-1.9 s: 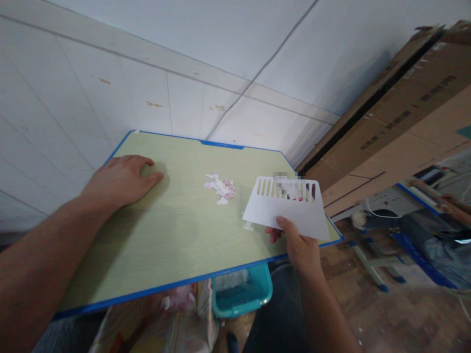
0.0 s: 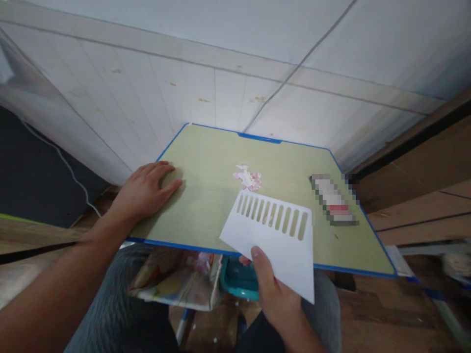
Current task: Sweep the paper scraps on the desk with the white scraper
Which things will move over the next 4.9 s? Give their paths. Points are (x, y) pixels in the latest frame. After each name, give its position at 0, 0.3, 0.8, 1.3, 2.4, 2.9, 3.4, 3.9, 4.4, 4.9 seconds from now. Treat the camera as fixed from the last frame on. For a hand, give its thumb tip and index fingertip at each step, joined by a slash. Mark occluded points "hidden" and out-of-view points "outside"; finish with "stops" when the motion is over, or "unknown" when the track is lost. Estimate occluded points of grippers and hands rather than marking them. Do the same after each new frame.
white slotted scraper: (271, 238) (266, 233) (266, 228) (259, 231) (258, 233) (318, 214) (315, 207) (317, 207) (312, 210) (314, 205)
right hand: (250, 250)/(242, 258) (250, 244)/(244, 260) (251, 239)/(246, 260) (243, 244)/(242, 259) (243, 247)/(242, 258) (303, 217)/(306, 215) (302, 216)/(305, 216) (303, 215)/(307, 217) (298, 215)/(306, 220) (299, 214)/(303, 216)

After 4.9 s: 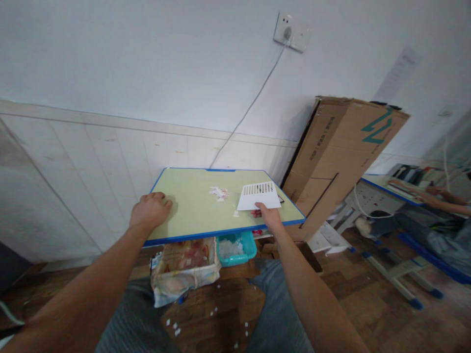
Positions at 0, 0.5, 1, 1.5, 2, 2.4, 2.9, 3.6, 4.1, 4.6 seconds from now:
white slotted scraper: (259, 195) (259, 195) (257, 199) (256, 200) (255, 202) (255, 202) (255, 202) (260, 194) (264, 202) (263, 208)
small white paper scrap: (236, 214) (236, 214) (235, 217) (237, 220) (237, 223) (239, 225) (240, 227) stops
right hand: (254, 203)/(256, 203) (252, 202)/(257, 203) (253, 205)/(257, 206) (253, 206)/(257, 208) (254, 208)/(257, 210) (255, 208)/(257, 208) (257, 208)/(259, 206) (253, 200)/(257, 201) (258, 207)/(262, 211) (262, 214)/(265, 215)

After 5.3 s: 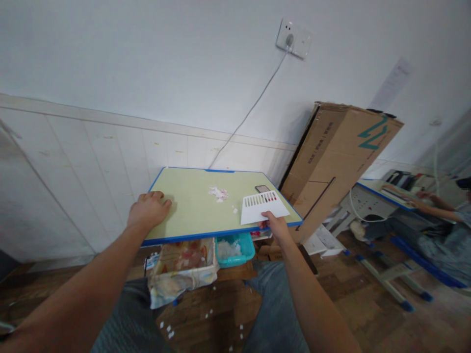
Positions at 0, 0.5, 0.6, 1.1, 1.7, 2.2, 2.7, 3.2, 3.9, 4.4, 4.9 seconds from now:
white slotted scraper: (263, 207) (260, 197) (258, 197) (255, 199) (253, 201) (253, 201) (248, 206) (249, 206) (253, 202) (240, 199) (241, 205)
small white paper scrap: (235, 211) (235, 211) (235, 211) (235, 217) (233, 223) (232, 224) (233, 229) (233, 229) hidden hidden hidden
right hand: (259, 212)/(263, 215) (253, 202)/(255, 202) (253, 202)/(255, 203) (252, 205)/(254, 206) (251, 207)/(253, 208) (249, 206)/(252, 207) (249, 210)/(251, 211) (250, 210)/(252, 210) (252, 206)/(254, 207) (239, 208)/(242, 209) (241, 211)/(244, 212)

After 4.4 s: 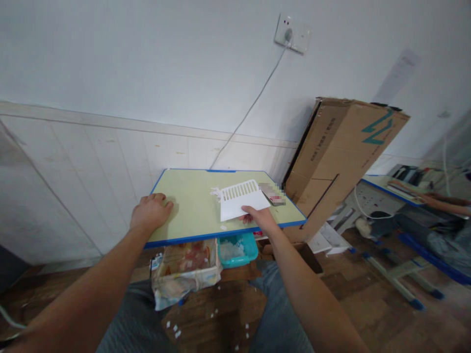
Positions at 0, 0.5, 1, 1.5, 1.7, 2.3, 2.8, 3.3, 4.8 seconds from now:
white slotted scraper: (242, 199) (243, 205) (244, 205) (257, 192) (255, 192) (258, 196) (258, 199) (256, 202) (258, 206)
right hand: (241, 208)/(244, 210) (243, 211)/(246, 212) (245, 211)/(246, 210) (251, 198)/(256, 198) (250, 199)/(253, 199) (253, 203)/(256, 202) (253, 205)/(258, 205) (253, 207)/(257, 206) (258, 211)/(261, 208)

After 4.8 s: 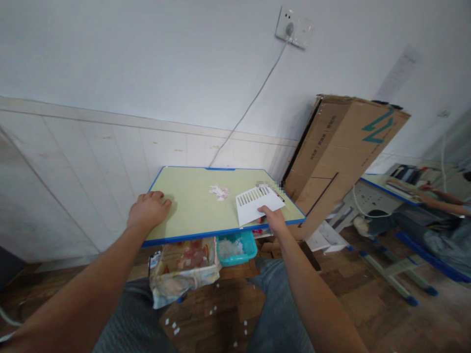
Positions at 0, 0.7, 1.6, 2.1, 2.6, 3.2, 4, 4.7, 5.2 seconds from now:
white slotted scraper: (258, 204) (259, 197) (235, 174) (230, 175) (230, 180) (240, 211) (237, 215) (233, 215) (249, 203)
left hand: (167, 200)/(162, 197) (166, 200)/(160, 199) (187, 181)/(185, 181) (190, 182)/(188, 181) (191, 182)/(189, 181) (192, 181)/(191, 180) (193, 182)/(193, 179) stops
right hand: (258, 209)/(260, 206) (257, 204)/(259, 206) (232, 178)/(234, 182) (230, 182)/(232, 188) (224, 186)/(229, 194) (233, 215)/(234, 233) (230, 219)/(231, 236) (227, 222)/(229, 238) (243, 205)/(243, 218)

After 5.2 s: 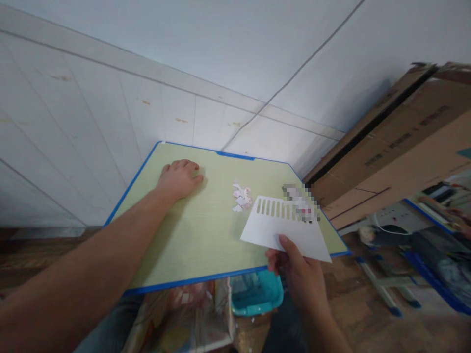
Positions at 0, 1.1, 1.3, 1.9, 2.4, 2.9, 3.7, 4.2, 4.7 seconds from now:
white slotted scraper: (286, 227) (276, 205) (276, 206) (275, 213) (276, 212) (280, 219) (276, 219) (276, 218) (277, 222)
small white paper scrap: (238, 208) (233, 219) (230, 233) (230, 233) (230, 233) (230, 233) (236, 246) (235, 247) (239, 254)
right hand: (278, 229)/(272, 246) (267, 211)/(265, 223) (270, 212)/(267, 225) (269, 223)/(267, 242) (268, 219)/(266, 235) (271, 226)/(269, 241) (270, 228)/(273, 246) (274, 226)/(273, 242) (276, 232)/(279, 244)

